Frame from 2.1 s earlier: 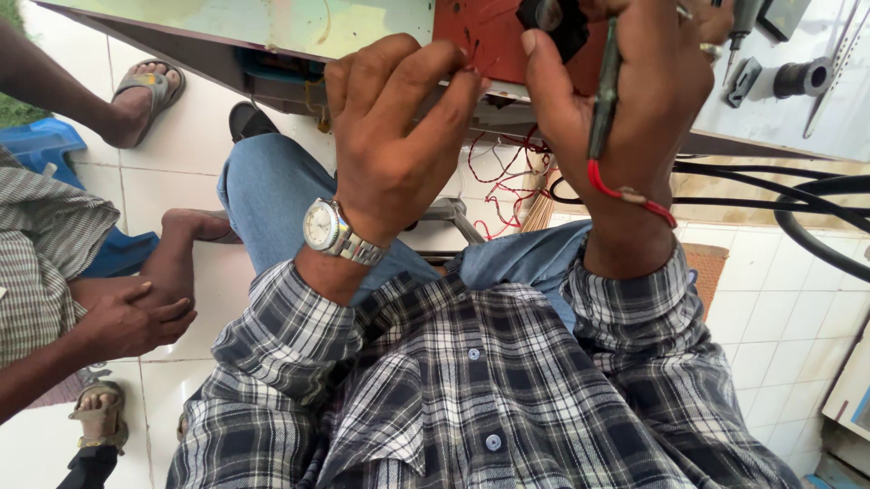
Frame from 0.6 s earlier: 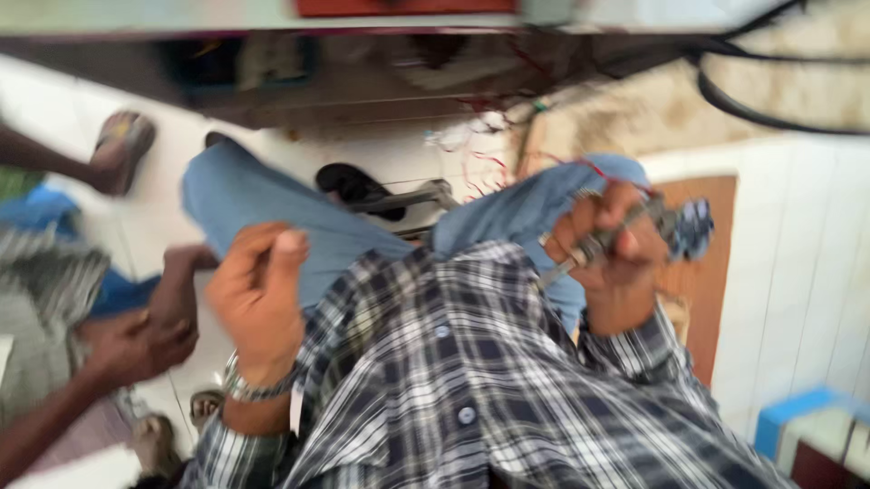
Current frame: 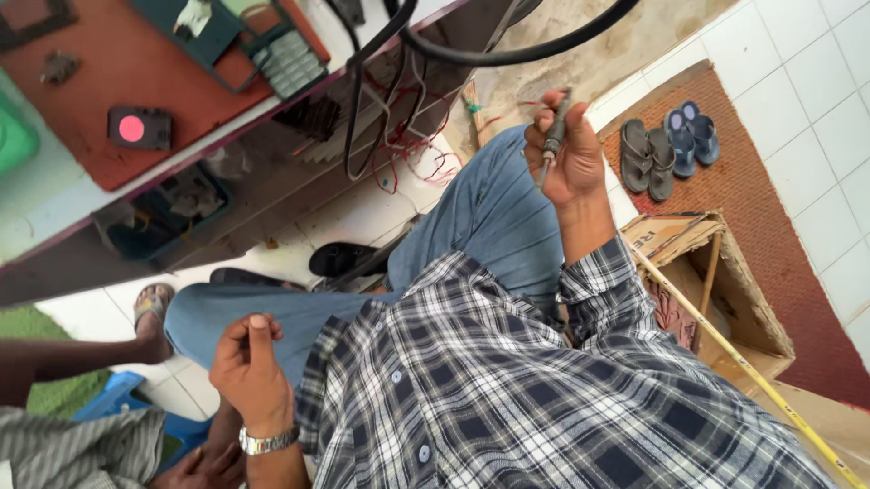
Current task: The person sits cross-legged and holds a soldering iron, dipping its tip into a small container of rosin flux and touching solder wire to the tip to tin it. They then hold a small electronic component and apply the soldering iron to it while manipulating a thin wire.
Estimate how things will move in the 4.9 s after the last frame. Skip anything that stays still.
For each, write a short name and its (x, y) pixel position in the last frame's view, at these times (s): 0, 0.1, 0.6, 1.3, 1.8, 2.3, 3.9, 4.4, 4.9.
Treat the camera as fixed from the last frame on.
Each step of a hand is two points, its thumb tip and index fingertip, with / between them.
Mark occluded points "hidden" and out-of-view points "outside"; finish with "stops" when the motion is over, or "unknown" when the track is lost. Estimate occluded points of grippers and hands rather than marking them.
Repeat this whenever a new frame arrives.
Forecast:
soldering iron with red cord: (555, 133) (566, 123) (587, 99) outside hidden hidden outside stops
left hand: (257, 317)/(260, 315) (270, 314)/(273, 312) (266, 310)/(268, 305) (264, 309)/(266, 306) (257, 312)/(261, 309) (268, 309)/(270, 308) outside outside outside
right hand: (586, 97)/(548, 92) (587, 90)/(548, 77) (599, 74)/(581, 61) (546, 33)/(558, 19) unknown

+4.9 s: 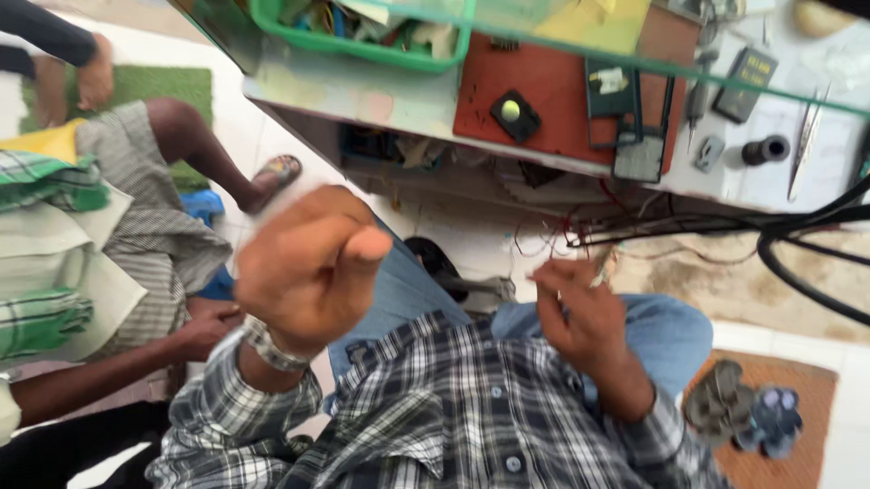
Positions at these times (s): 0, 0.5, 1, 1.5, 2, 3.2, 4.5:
small black speaker module: (515, 115) (498, 112) (500, 231) (492, 374) (496, 364) (444, 398) (442, 398)
left hand: (391, 233)/(372, 232) (393, 298)/(399, 264) (426, 307)/(426, 277) (464, 367)/(471, 351) (472, 372)/(468, 346) (496, 411)/(500, 413) (483, 396)/(488, 380)
right hand: (542, 284)/(539, 277) (505, 131)/(519, 92) (506, 237)/(506, 217) (504, 388)/(502, 365) (499, 386)/(500, 361) (522, 388)/(520, 366) (513, 376)/(522, 367)

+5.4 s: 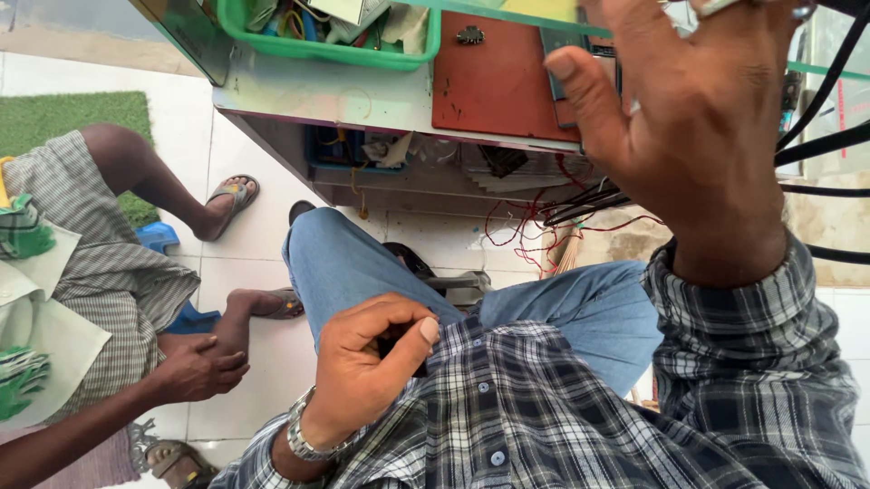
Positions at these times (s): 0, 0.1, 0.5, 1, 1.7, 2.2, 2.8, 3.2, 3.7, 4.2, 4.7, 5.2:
small black speaker module: (396, 338) (391, 332) (407, 324) (401, 328) hidden hidden hidden hidden hidden hidden hidden hidden
metal tweezers: hidden hidden hidden (596, 18) (638, 1) outside (611, 6) (599, 10) (593, 7) (587, 5) (587, 14) (619, 18)
left hand: (431, 326)/(433, 327) (428, 322)/(430, 321) (446, 312)/(448, 312) (440, 314)/(442, 315) (509, 133)/(511, 114) (575, 45)/outside (569, 12)/outside (574, 18)/outside (584, 11)/outside (581, 5)/outside outside outside
right hand: (602, 88)/(617, 8) (616, 78)/(627, 5) (641, 66)/(633, 33) (669, 43)/(674, 58) (728, 15)/(719, 5) (703, 15)/outside (620, 26)/outside (606, 42)/(629, 1) (618, 51)/outside (602, 46)/outside (598, 75)/outside (604, 82)/(591, 21)

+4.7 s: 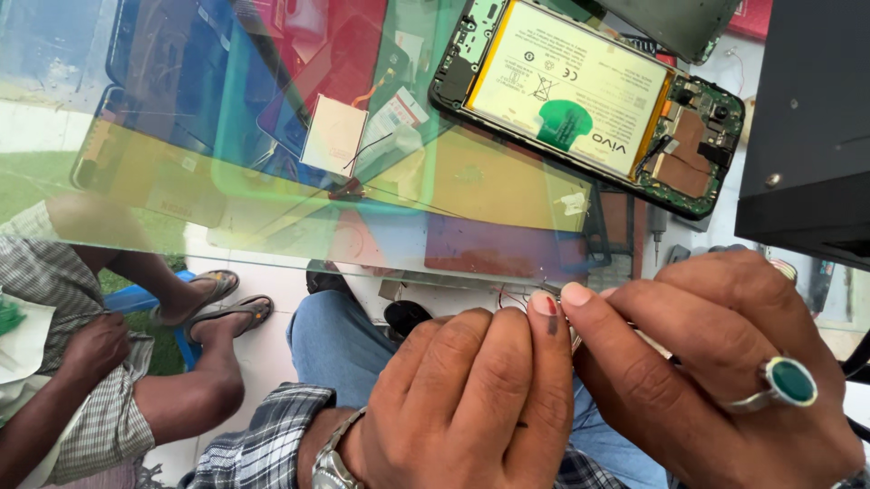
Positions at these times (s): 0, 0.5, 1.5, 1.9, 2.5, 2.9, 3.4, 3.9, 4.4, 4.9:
metal tweezers: (555, 291) (593, 292) (599, 289) (599, 289) (601, 287) (601, 286) (597, 294) (596, 292) hidden hidden
short thin wire: hidden hidden hidden hidden hidden hidden hidden hidden (536, 323) (505, 413)
left hand: (529, 314)/(542, 293) (537, 311)/(539, 295) (535, 306)/(545, 293) (531, 309)/(527, 286) (554, 303)/(540, 280) (549, 300)/(539, 292) (538, 304)/(529, 291) (530, 313)/(527, 303) (521, 336)/(511, 316) (493, 436)/(485, 419)
right hand: (570, 346)/(567, 299) (577, 351)/(558, 305) (575, 331)/(581, 310) (576, 322)/(597, 314) (578, 325)/(566, 312) (579, 316)/(562, 304) (577, 322)/(569, 318) (589, 320)/(572, 314) (618, 317)/(585, 285) (635, 274)/(632, 265)

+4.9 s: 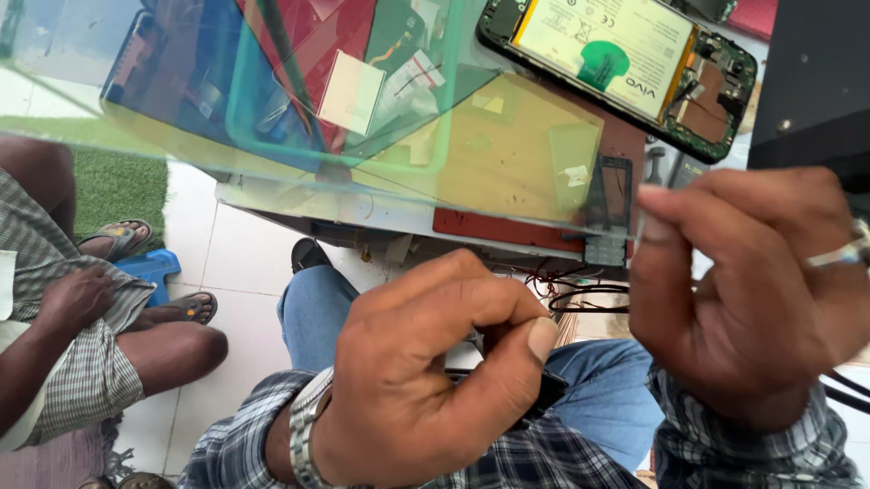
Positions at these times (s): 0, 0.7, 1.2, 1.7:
small black speaker module: (541, 394) outside (528, 343) (536, 318)
short thin wire: (552, 314) hidden hidden (571, 219)
left hand: (540, 336)/(534, 319) outside (544, 262)/(553, 264) (547, 237)/(559, 243)
right hand: (657, 208)/(659, 195) (704, 245)/(682, 242) (642, 236)/(657, 237) (614, 251)/(605, 222)

